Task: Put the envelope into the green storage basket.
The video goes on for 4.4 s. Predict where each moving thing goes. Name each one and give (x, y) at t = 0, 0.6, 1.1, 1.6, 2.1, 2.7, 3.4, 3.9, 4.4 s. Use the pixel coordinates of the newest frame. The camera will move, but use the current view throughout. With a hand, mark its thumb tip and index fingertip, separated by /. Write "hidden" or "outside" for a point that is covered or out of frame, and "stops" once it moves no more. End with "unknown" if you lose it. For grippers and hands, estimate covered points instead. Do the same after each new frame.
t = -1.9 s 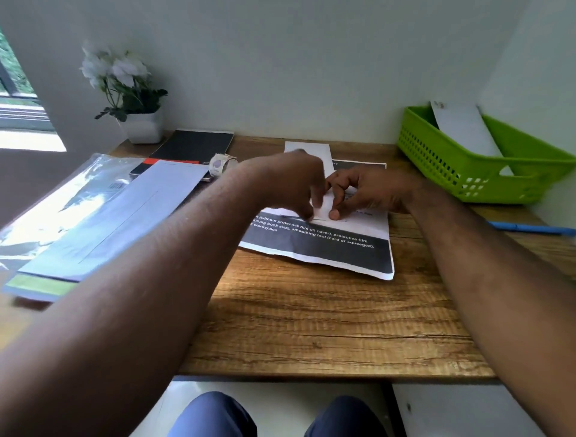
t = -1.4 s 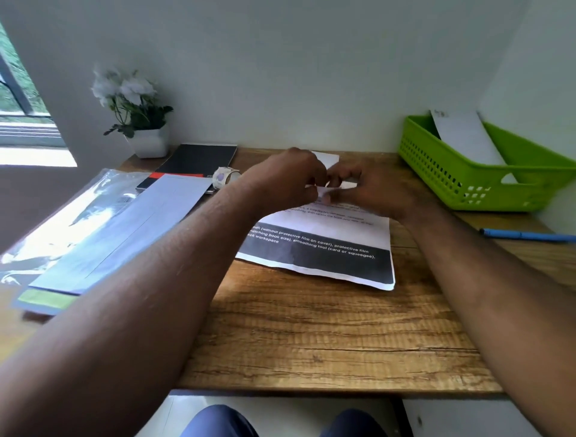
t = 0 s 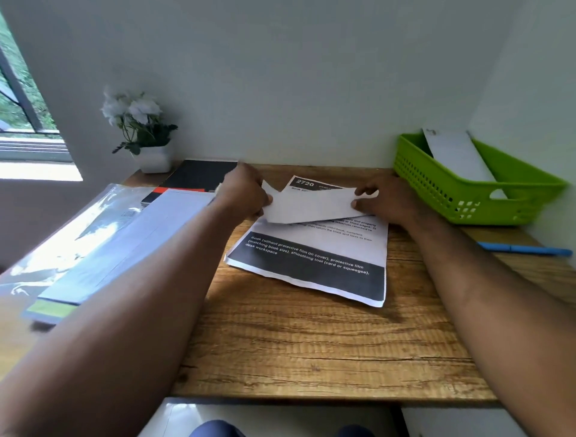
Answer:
white envelope: (317, 205) (304, 212) (298, 213) (298, 213) (298, 213) (298, 213) (298, 213) (307, 212) (293, 217)
small roll of stamps: hidden (232, 200) (292, 164) (321, 188) (316, 184) (312, 184) (275, 178) (253, 188) (253, 188)
postage stamp: hidden hidden hidden hidden hidden (315, 181) (324, 174) (357, 181) (359, 200)
left hand: (268, 199)/(263, 194) (235, 186)/(223, 168) (304, 169)/(283, 119) (318, 207)/(313, 154) (317, 200)/(308, 146) (318, 194)/(313, 172) (271, 184)/(284, 168) (327, 207)/(332, 191) (348, 219)/(351, 192)
right hand: (350, 205)/(355, 193) (331, 208)/(336, 196) (319, 188)/(324, 187) (330, 170)/(325, 170) (320, 183)/(322, 170) (320, 178)/(321, 176) (327, 169)/(330, 166) (360, 177)/(360, 174) (359, 198)/(360, 197)

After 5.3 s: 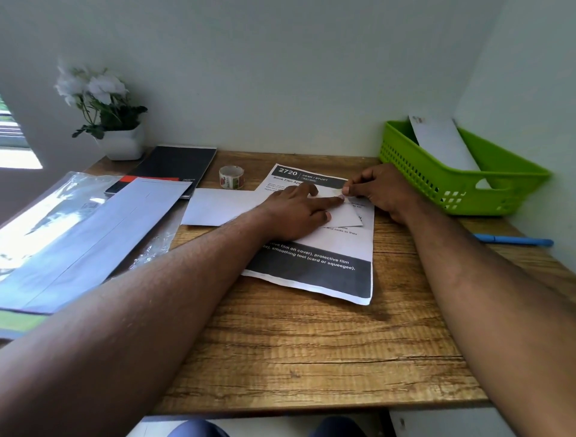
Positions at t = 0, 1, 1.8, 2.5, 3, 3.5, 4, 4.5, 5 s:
left hand: (329, 210)/(340, 193) (329, 210)/(339, 194) (328, 210)/(339, 195) (328, 211)/(339, 196) (327, 211)/(340, 198) (328, 212)/(339, 201) (330, 210)/(335, 193) (329, 210)/(326, 189) (328, 211)/(327, 190)
right hand: (341, 193)/(343, 190) (339, 193)/(342, 190) (339, 195)/(341, 193) (340, 196)/(340, 193) (335, 197)/(343, 191) (327, 192)/(352, 188) (337, 201)/(354, 198) (334, 204)/(351, 202) (336, 189)/(358, 190)

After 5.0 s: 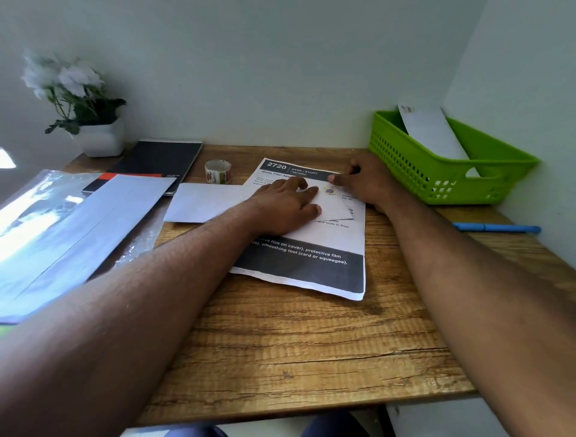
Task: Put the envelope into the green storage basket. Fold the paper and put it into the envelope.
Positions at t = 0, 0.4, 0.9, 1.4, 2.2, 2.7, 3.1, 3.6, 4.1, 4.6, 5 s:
white envelope: (257, 203) (257, 203) (260, 203) (260, 191) outside (478, 71) (446, 126) (441, 141) (451, 139) (439, 139) (439, 139)
postage stamp: (331, 191) (331, 192) (336, 182) (341, 170) outside outside (412, 90) (410, 107) stops
left hand: (319, 204)/(317, 183) (318, 204)/(316, 183) (321, 204)/(317, 185) (300, 170)/(304, 147) outside (444, 54)/(451, 36) (438, 105)/(448, 117) (443, 114)/(431, 130) (444, 92)/(434, 96) (309, 189)/(291, 185) (284, 188)/(278, 170)
right hand: (327, 182)/(348, 182) (325, 193)/(340, 193) (322, 186)/(347, 185) (345, 142)/(342, 160) (505, 8)/outside (502, 61)/(508, 51) (465, 129)/(463, 117) (450, 157)/(452, 145) (459, 144)/(461, 126) (323, 168)/(317, 159) (318, 192)/(315, 166)

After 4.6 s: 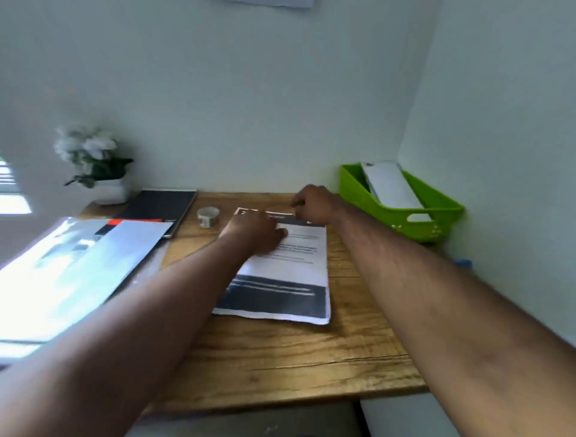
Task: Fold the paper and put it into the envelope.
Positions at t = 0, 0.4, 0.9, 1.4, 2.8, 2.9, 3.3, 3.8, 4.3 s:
printed paper sheet: (281, 261) (281, 267) (283, 243) (288, 270) (297, 266) (296, 266) (291, 261) (285, 244) (278, 247)
left hand: (285, 230)/(272, 226) (264, 229)/(260, 214) (250, 200)/(257, 203) (267, 227)/(273, 232) (270, 233)/(266, 212) (273, 232)/(264, 218) (266, 225)/(261, 211) (266, 228)/(267, 231) (275, 228)/(274, 216)
right hand: (296, 213)/(291, 206) (293, 232)/(292, 210) (298, 205)/(296, 204) (281, 235)/(289, 234) (317, 233)/(306, 220) (317, 235)/(306, 219) (312, 226)/(308, 209) (310, 239)/(299, 232) (280, 228)/(279, 232)

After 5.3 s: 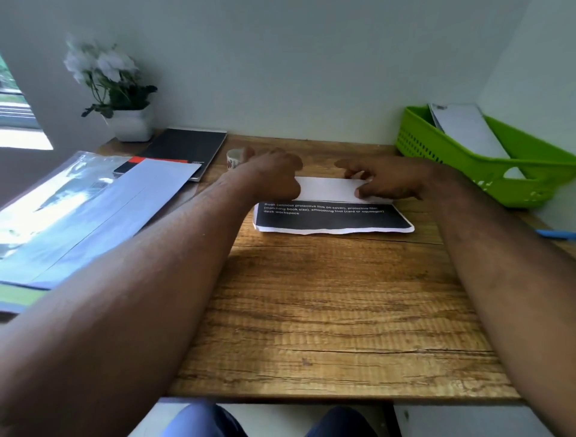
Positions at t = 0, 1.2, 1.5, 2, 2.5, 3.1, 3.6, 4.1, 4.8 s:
white envelope with yellow flap strip: (104, 223) (104, 223) (104, 223) (104, 223) (104, 223) (96, 219) (211, 120) (224, 114) (246, 118)
printed paper sheet: (328, 204) (332, 187) (327, 184) (328, 186) (321, 183) (286, 175) stops
left hand: (291, 181)/(302, 164) (322, 183)/(317, 172) (323, 182)/(317, 164) (296, 188)/(288, 175) (277, 177)/(274, 178) (203, 194)/(167, 167) (138, 21)/(170, 70) (216, 68)/(244, 106) (243, 73)/(209, 110)
right hand: (354, 195)/(335, 164) (336, 176)/(331, 175) (325, 183)/(322, 168) (352, 178)/(352, 168) (345, 184)/(349, 168) (299, 192)/(296, 179) (265, 168)/(262, 121) (277, 158)/(274, 177) (327, 137)/(313, 117)

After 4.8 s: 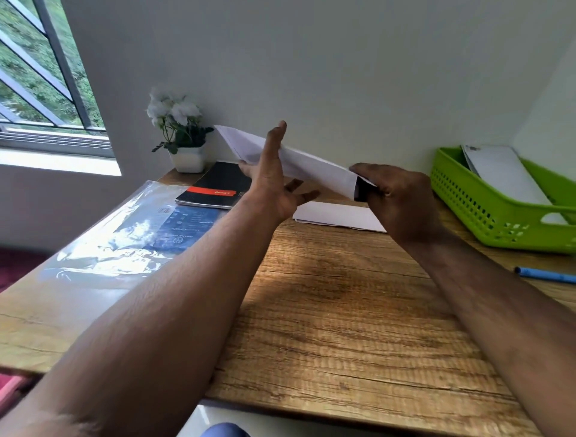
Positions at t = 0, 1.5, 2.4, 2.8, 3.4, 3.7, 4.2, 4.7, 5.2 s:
white envelope with yellow flap strip: (297, 165) (310, 172) (245, 166) (228, 166) (233, 167) (232, 167) (261, 172) (291, 171) (345, 179)
printed paper sheet: (349, 217) (349, 217) (404, 160) (366, 196) (353, 200) (346, 200) (329, 209) (333, 202) hidden
left hand: (294, 125)/(259, 150) (298, 122)/(301, 148) (205, 136)/(256, 140) (186, 142)/(231, 141) (201, 140)/(242, 146) (204, 141)/(243, 149) (234, 145)/(271, 155) (265, 144)/(302, 158) (326, 164)/(309, 171)
right hand: (364, 180)/(352, 162) (348, 189)/(347, 150) (401, 174)/(394, 164) (381, 196)/(380, 190) (374, 203)/(372, 196) (375, 202)/(374, 197) (353, 200)/(338, 178) (330, 205)/(344, 189) (337, 244)/(332, 218)

